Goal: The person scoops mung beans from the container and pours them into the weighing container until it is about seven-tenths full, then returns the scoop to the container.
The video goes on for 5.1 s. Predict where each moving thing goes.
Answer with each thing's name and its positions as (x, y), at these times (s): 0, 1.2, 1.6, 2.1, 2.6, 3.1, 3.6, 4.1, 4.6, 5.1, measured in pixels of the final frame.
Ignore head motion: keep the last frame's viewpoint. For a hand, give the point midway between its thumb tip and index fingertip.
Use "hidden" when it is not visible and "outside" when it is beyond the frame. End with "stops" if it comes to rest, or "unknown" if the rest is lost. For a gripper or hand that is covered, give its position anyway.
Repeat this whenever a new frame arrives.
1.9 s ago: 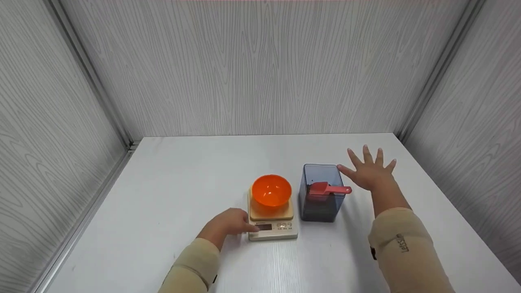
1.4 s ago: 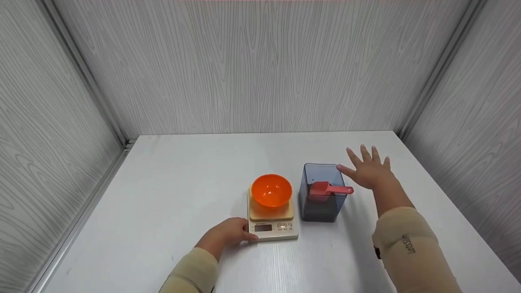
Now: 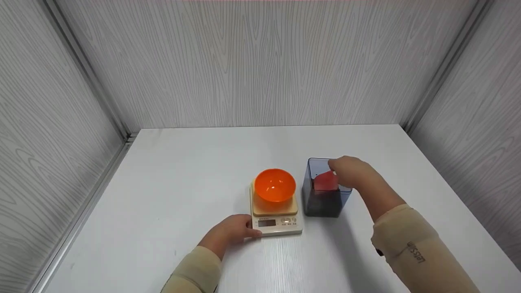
red plastic scoop: (326, 181) (323, 189) (321, 188) (321, 188) (321, 185) (324, 182) (329, 179) (336, 177) stops
right hand: (331, 171) (326, 183) (324, 183) (323, 184) (326, 181) (330, 176) (336, 174) (346, 173) (347, 175) (346, 178)

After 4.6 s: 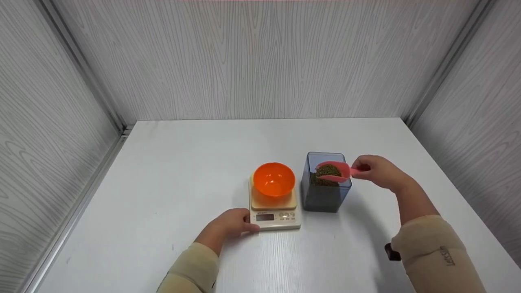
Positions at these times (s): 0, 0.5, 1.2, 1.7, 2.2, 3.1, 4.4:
red plastic scoop: (337, 171) (337, 169) (332, 165) (309, 163) (300, 168) stops
right hand: (347, 170) (346, 172) (343, 166) (322, 161) (311, 164) stops

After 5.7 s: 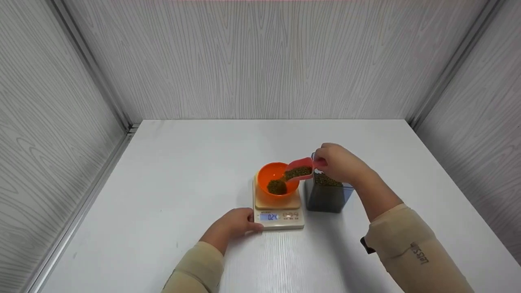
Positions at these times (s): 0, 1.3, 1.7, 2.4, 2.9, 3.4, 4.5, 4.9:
red plastic scoop: (303, 168) (305, 162) (327, 154) (330, 179) (334, 186) (330, 179) (326, 181) (325, 181)
right hand: (315, 163) (318, 156) (343, 147) (333, 166) (333, 177) (332, 174) (329, 178) (329, 177)

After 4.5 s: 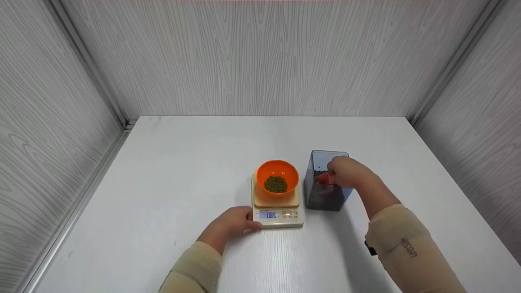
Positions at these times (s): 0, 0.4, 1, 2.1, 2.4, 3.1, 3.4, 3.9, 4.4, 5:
red plastic scoop: (326, 179) (325, 179) (328, 172) (338, 169) (339, 168) (338, 165) (335, 163) (313, 161) (304, 165) (301, 164)
right hand: (329, 176) (329, 175) (335, 166) (350, 166) (352, 166) (348, 168) (345, 163) (326, 160) (317, 160) (315, 160)

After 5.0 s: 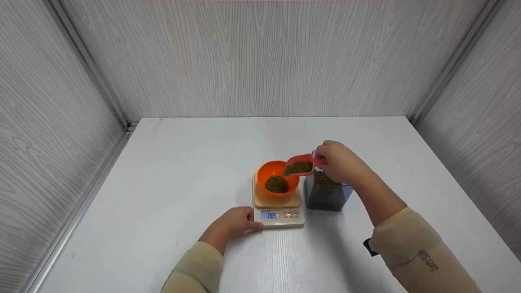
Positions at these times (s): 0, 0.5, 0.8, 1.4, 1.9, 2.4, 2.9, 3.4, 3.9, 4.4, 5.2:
red plastic scoop: (302, 164) (300, 164) (299, 163) (300, 162) (326, 155) (336, 166) (331, 173) (327, 175) (327, 178) stops
right hand: (315, 160) (314, 159) (312, 158) (312, 156) (342, 149) (348, 155) (338, 164) (333, 166) (330, 171) (330, 176) (329, 177)

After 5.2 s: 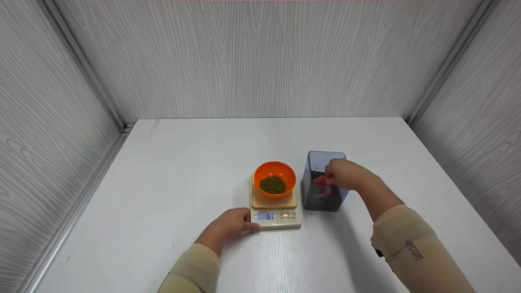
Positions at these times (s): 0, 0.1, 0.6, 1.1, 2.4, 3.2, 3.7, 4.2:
red plastic scoop: (322, 181) (322, 181) (323, 178) (325, 176) (335, 172) (337, 171) (338, 168) (336, 166)
right hand: (326, 177) (326, 177) (329, 172) (334, 171) (348, 168) stops

